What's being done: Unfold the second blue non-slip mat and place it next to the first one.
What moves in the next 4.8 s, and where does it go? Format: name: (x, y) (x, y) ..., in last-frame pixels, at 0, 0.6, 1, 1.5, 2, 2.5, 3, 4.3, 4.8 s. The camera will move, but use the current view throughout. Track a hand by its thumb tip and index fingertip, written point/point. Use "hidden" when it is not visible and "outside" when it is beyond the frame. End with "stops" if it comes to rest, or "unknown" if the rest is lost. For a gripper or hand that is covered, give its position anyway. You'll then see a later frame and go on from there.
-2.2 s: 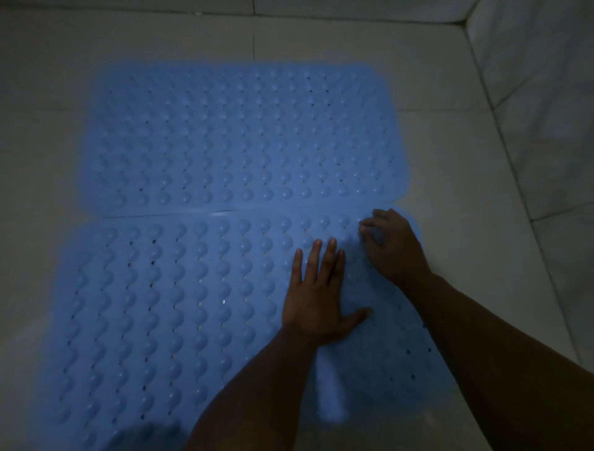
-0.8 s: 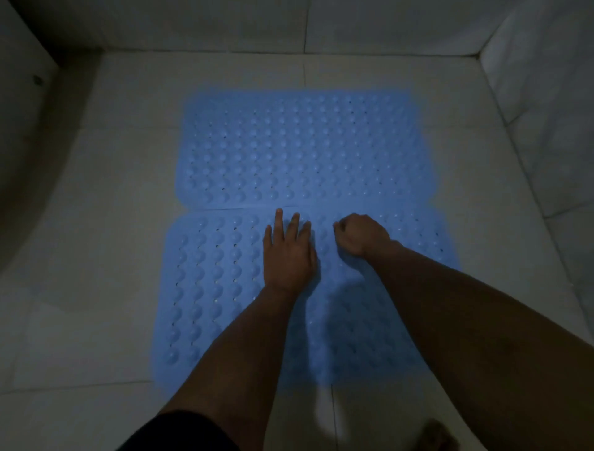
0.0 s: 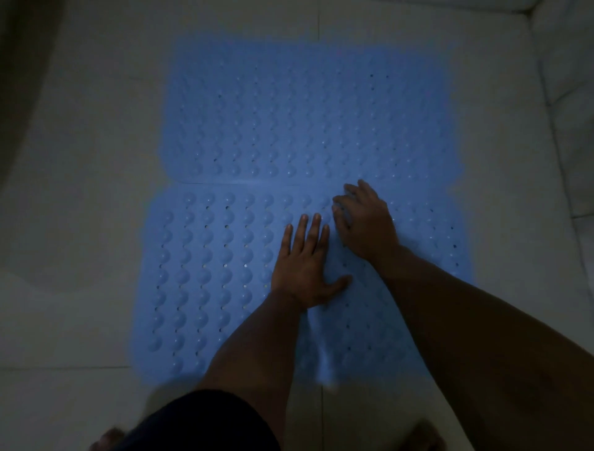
left hand: (347, 277)/(323, 227) (234, 240)/(230, 213) (218, 234)/(211, 208) (254, 243)/(243, 213) (263, 249)/(246, 214) (175, 221)/(171, 197) (142, 238)/(133, 214) (214, 254)/(191, 220) (201, 275)/(190, 243)
right hand: (338, 208)/(338, 201) (251, 257)/(271, 223) (240, 256)/(268, 218) (270, 197)/(277, 180) (269, 185)/(273, 178) (206, 214)/(214, 203) (173, 256)/(203, 222) (228, 205)/(221, 195) (227, 221)/(221, 209)

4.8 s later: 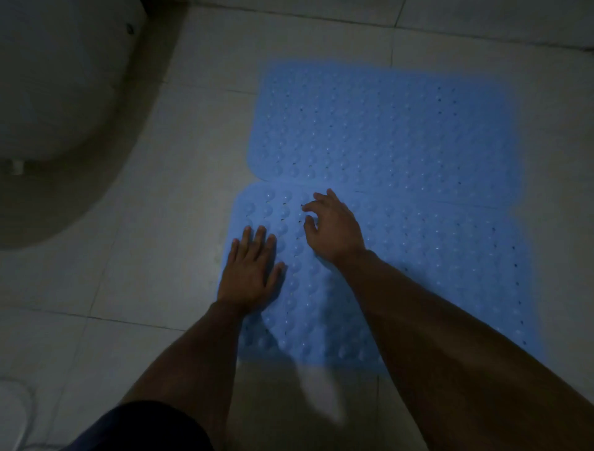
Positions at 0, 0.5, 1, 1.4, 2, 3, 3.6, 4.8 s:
left hand: (281, 264)/(270, 236) (289, 273)/(273, 238) (290, 260)/(285, 238) (293, 253)/(290, 229) (289, 244)/(283, 222) (385, 293)/(362, 248) (357, 263)/(350, 238) (436, 289)/(420, 254)
right hand: (309, 219)/(304, 209) (314, 227)/(311, 211) (301, 283)/(315, 254) (298, 282)/(315, 250) (300, 283)/(312, 247) (405, 238)/(397, 231) (368, 283)/(386, 255) (459, 236)/(453, 229)

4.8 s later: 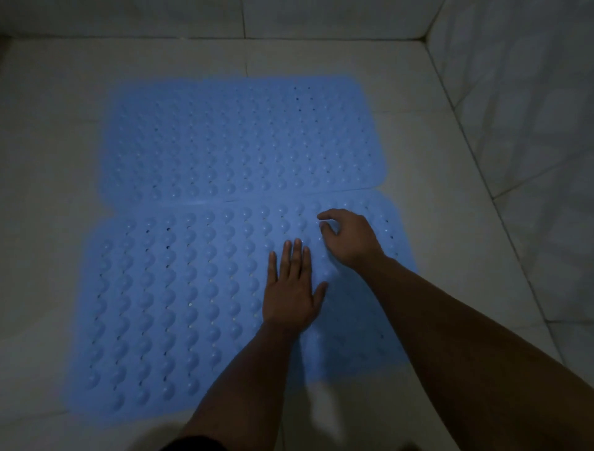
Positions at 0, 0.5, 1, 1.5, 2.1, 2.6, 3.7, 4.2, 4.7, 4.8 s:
left hand: (322, 280)/(302, 249) (324, 283)/(301, 252) (315, 266)/(304, 244) (299, 257)/(292, 231) (392, 275)/(379, 245) (391, 271)/(380, 246) (347, 270)/(346, 246) (397, 319)/(378, 277) (397, 313)/(380, 279) (386, 285)/(372, 266)
right hand: (324, 223)/(320, 218) (340, 231)/(340, 234) (321, 270)/(329, 245) (315, 273)/(328, 242) (399, 200)/(389, 207) (407, 224)/(402, 228) (380, 287)/(385, 263) (406, 241)/(402, 240) (394, 246)/(392, 239) (392, 242)/(390, 234)

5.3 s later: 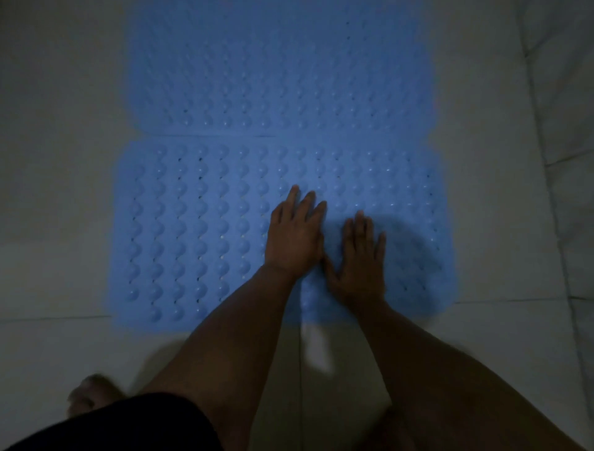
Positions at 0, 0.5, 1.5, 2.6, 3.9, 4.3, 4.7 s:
left hand: (315, 236)/(317, 209) (299, 231)/(299, 208) (350, 274)/(336, 236) (242, 236)/(236, 207) (275, 254)/(273, 227) (179, 242)/(175, 215) (165, 246)/(160, 217)
right hand: (325, 255)/(350, 224) (328, 243)/(346, 223) (347, 186)/(351, 196) (256, 271)/(282, 230) (274, 206)/(280, 211) (197, 277)/(226, 233) (191, 278)/(222, 232)

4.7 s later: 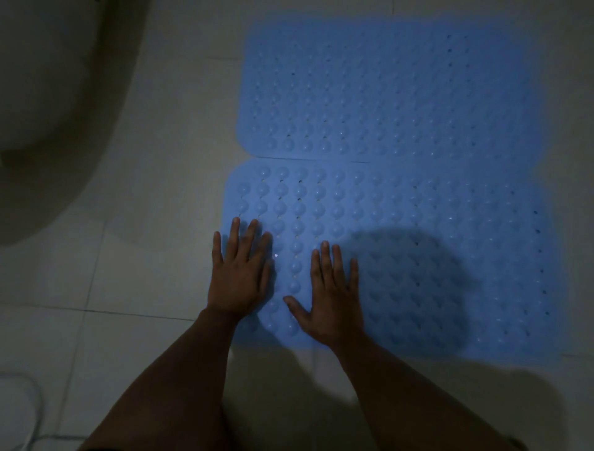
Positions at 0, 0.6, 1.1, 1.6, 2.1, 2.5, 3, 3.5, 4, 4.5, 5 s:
left hand: (267, 261)/(263, 233) (315, 278)/(301, 240) (321, 283)/(304, 243) (249, 245)/(248, 231) (208, 259)/(200, 238) (208, 259)/(199, 239) (247, 268)/(236, 238) (273, 286)/(250, 247) (261, 237)/(241, 247) (316, 225)/(303, 206) (341, 208)/(325, 189)
right hand: (290, 295)/(319, 252) (320, 232)/(327, 228) (327, 224)/(329, 224) (298, 235)/(300, 230) (233, 291)/(257, 247) (231, 291)/(252, 249) (268, 233)/(264, 222) (293, 232)/(288, 225) (313, 236)/(314, 223) (361, 215)/(363, 203) (376, 205)/(374, 202)

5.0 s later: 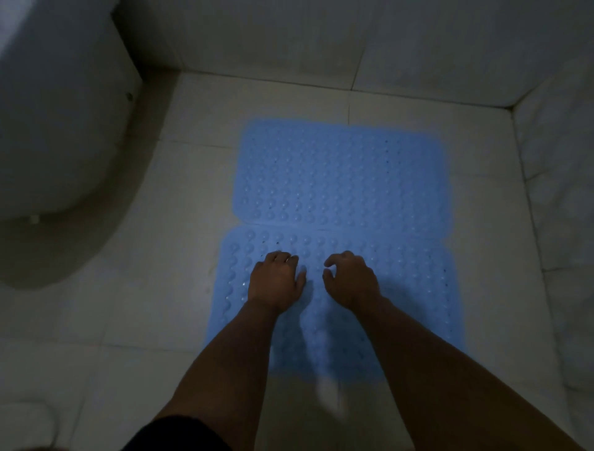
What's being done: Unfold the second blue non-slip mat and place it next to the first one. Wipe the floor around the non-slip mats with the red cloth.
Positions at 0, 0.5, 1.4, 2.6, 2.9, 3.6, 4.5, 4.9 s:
left hand: (303, 272)/(293, 256) (297, 312)/(275, 275) unknown
right hand: (326, 271)/(326, 267) (358, 312)/(356, 297) unknown

